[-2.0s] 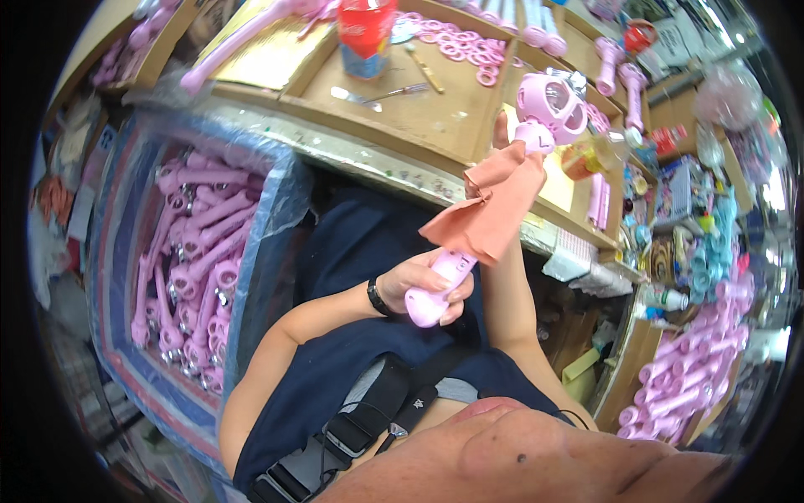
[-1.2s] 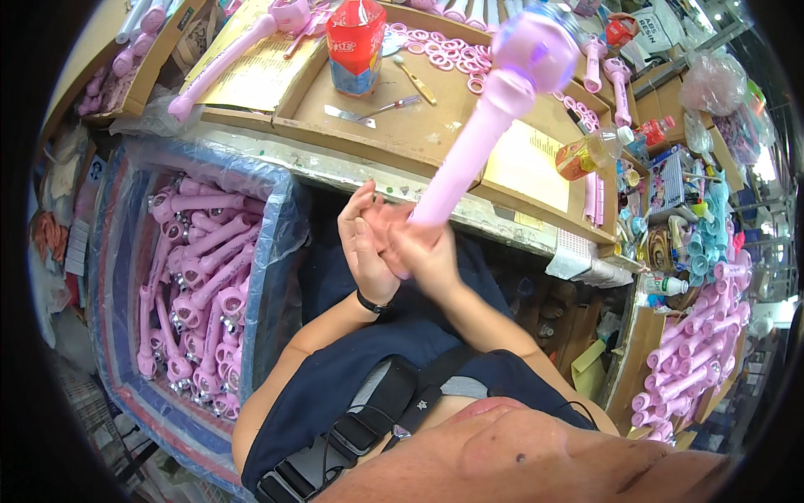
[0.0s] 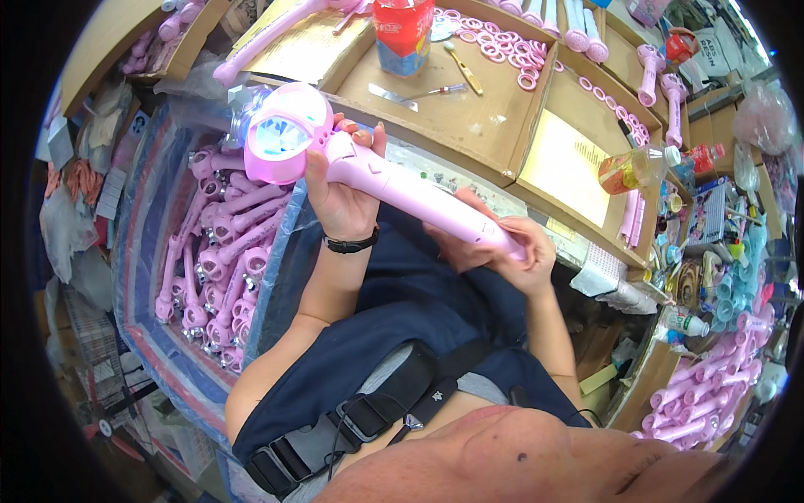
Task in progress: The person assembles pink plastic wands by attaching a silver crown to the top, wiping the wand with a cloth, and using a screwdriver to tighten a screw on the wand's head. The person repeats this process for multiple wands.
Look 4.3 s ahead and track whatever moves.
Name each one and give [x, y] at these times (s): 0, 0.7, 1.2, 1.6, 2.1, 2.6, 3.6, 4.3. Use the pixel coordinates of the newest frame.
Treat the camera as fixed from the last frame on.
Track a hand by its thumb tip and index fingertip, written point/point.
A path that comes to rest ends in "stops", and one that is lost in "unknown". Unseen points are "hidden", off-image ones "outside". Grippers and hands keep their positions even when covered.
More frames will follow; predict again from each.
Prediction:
pink wand with silver crown: [383, 182] [403, 155] [447, 212] [445, 216] [448, 234] [443, 224] [447, 246] [447, 229]
salmon cloth: [465, 239] [489, 244] [522, 218] [540, 198] [537, 205] [501, 251] [546, 211] [518, 235]
left hand: [298, 156]/[334, 116] [357, 117]/[402, 105] [465, 233]/[451, 168] [451, 232]/[442, 173] [463, 248]/[450, 198] [460, 232]/[453, 199] [453, 219]/[465, 219] [467, 242]/[440, 198]
right hand: [490, 247]/[502, 225] [469, 247]/[458, 242] [476, 181]/[505, 158] [493, 186]/[503, 178] [498, 203]/[501, 197] [445, 224]/[460, 209] [508, 199]/[509, 178] [504, 214]/[511, 197]

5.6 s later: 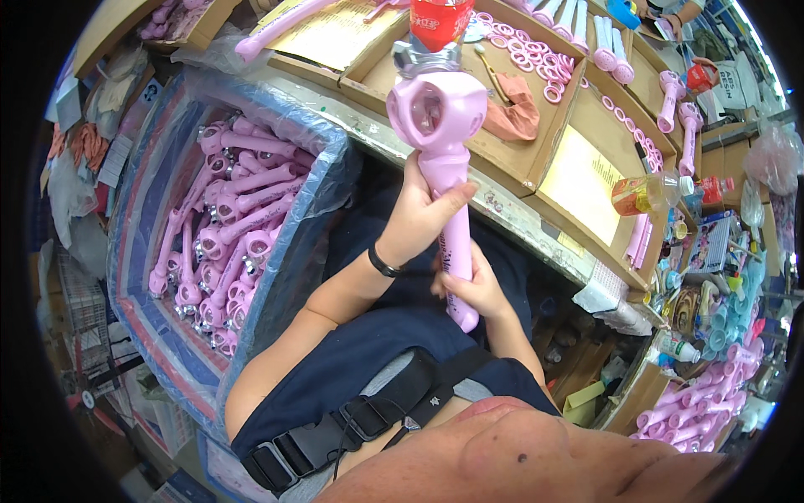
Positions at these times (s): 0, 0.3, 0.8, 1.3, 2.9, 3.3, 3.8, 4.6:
pink wand with silver crown: [448, 191] [463, 203] [451, 206] [447, 206] [342, 172] [372, 195] [409, 204] [418, 208]
salmon cloth: [513, 113] [513, 113] [513, 113] [513, 113] [489, 101] [483, 106] [513, 115] [513, 115]
left hand: [466, 187]/[447, 151] [455, 185]/[470, 161] [436, 162]/[386, 112] [421, 154]/[391, 108] [285, 124]/[358, 105] [351, 141]/[385, 136] [401, 145]/[432, 144] [405, 149]/[445, 150]
right hand: [433, 278]/[438, 237] [473, 297]/[447, 269] [473, 291]/[443, 265] [484, 280]/[443, 264] [497, 134]/[496, 125] [515, 88]/[516, 86] [527, 234]/[540, 226] [523, 238]/[535, 231]

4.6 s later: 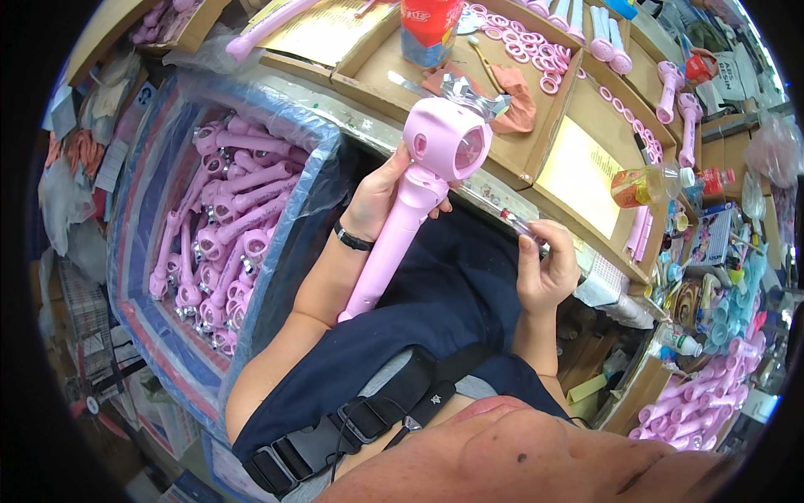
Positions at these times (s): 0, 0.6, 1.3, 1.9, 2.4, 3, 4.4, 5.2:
pink wand with silver crown: [412, 204] [414, 206] [397, 199] [403, 202] [403, 202] [413, 205] [385, 181] [423, 174]
small screwdriver: [510, 218] [509, 217] [505, 230] [504, 224] [505, 224] [508, 221] [508, 238] [518, 113]
left hand: [398, 144]/[439, 144] [408, 149]/[428, 131] [377, 137]/[429, 144] [387, 142]/[434, 147] [386, 142]/[432, 145] [398, 154]/[431, 153] [409, 200]/[384, 140] [436, 207]/[438, 150]
right hand: [520, 232]/[532, 225] [527, 218]/[520, 228] [521, 237]/[526, 246] [510, 231]/[524, 237] [510, 232]/[527, 233] [518, 224]/[519, 225] [508, 251]/[511, 233] [481, 163]/[495, 124]

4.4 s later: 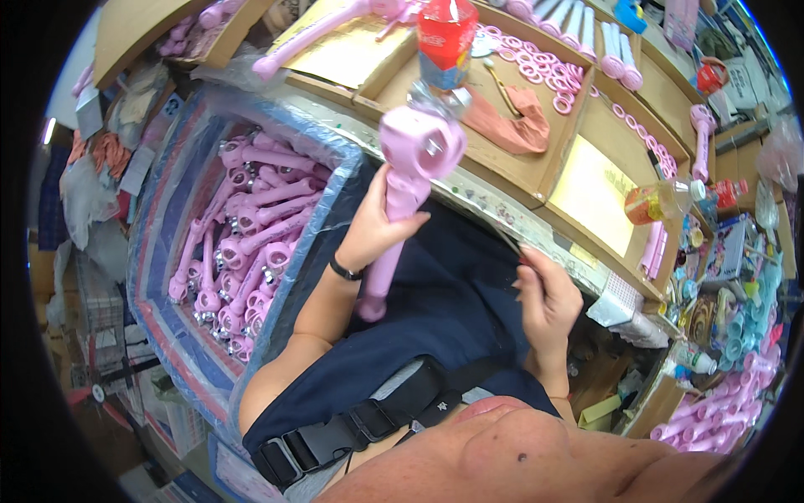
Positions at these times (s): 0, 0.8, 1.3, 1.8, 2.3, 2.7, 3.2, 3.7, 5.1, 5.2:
pink wand with silver crown: [403, 199] [438, 192] [413, 191] [408, 186] [424, 190] [415, 193] [428, 217] [429, 221] [443, 228] [444, 231]
small screwdriver: [519, 254] [528, 134] [505, 194] [511, 234] [500, 217] [490, 225] [485, 237] [501, 244] [499, 254] [496, 258]
left hand: [425, 217]/[403, 160] [450, 223]/[453, 170] [351, 161]/[427, 147] [369, 141]/[423, 136] [402, 155]/[435, 146] [440, 197]/[415, 148] [459, 231]/[426, 172] [446, 231]/[428, 178] [465, 240]/[439, 181] [465, 244]/[441, 186]
right hand: [519, 267]/[522, 249] [493, 182]/[507, 144] [505, 224]/[504, 195] [513, 250]/[522, 236] [502, 234]/[513, 222] [494, 240]/[501, 220] [492, 239]/[487, 236] [506, 249]/[500, 254] [508, 256]/[500, 257] [507, 257]/[497, 264]

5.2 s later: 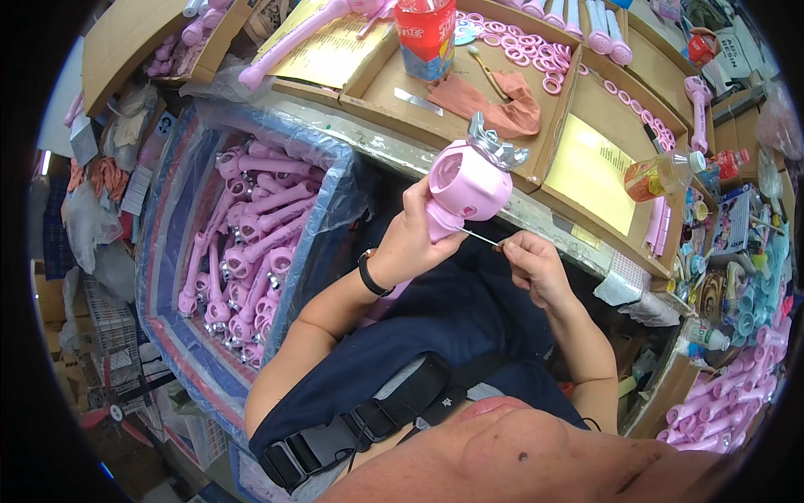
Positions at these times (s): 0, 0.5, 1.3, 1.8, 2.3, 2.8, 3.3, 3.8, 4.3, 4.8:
pink wand with silver crown: [440, 223] [411, 152] [440, 171] [446, 173] [439, 179] [439, 180] [455, 187] [464, 189] [465, 191] [450, 167]
small screwdriver: [495, 245] [493, 259] [490, 276] [493, 283] [488, 288] [492, 289] [533, 137] [579, 200] [548, 181] [590, 173]
left hand: [462, 234]/[433, 177] [380, 151]/[427, 119] [449, 180]/[451, 159] [443, 176]/[461, 164] [427, 169]/[450, 142] [457, 202]/[449, 157] [467, 211]/[475, 163] [477, 211]/[472, 160] [482, 211]/[459, 149] [465, 178]/[419, 110]
right hand: [506, 244]/[497, 251] [436, 271]/[465, 259] [443, 282]/[468, 270] [445, 287]/[470, 275] [448, 292]/[472, 279] [450, 294]/[473, 278] [500, 129]/[504, 130] [531, 185]/[545, 192] [506, 173]/[515, 179] [538, 163]/[556, 165]

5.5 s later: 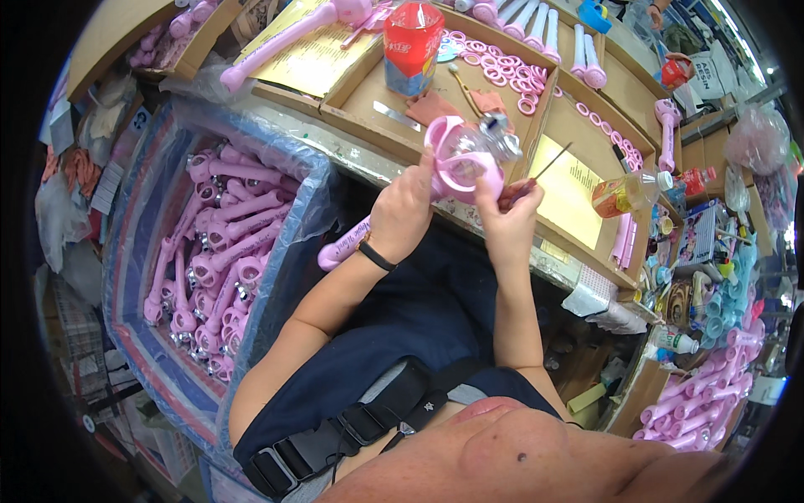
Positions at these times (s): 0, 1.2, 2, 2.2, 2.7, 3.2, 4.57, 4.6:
pink wand with silver crown: [421, 195] [418, 190] [425, 194] [425, 198] [428, 196] [410, 192] [392, 201] [392, 200]
small screwdriver: [533, 181] [467, 273] [468, 278] [471, 281] [470, 281] [466, 281] [465, 220] [465, 220]
left hand: [422, 195]/[424, 144] [434, 210]/[433, 175] [437, 212]/[442, 177] [403, 182]/[436, 154] [445, 212]/[447, 189] [350, 158]/[423, 141] [430, 202]/[384, 131] [428, 198]/[387, 133]
right hand: [474, 184]/[510, 185] [411, 285]/[445, 271] [415, 288]/[448, 276] [416, 291]/[448, 279] [418, 290]/[449, 280] [423, 290]/[444, 280] [465, 226]/[468, 225] [464, 226]/[469, 224]

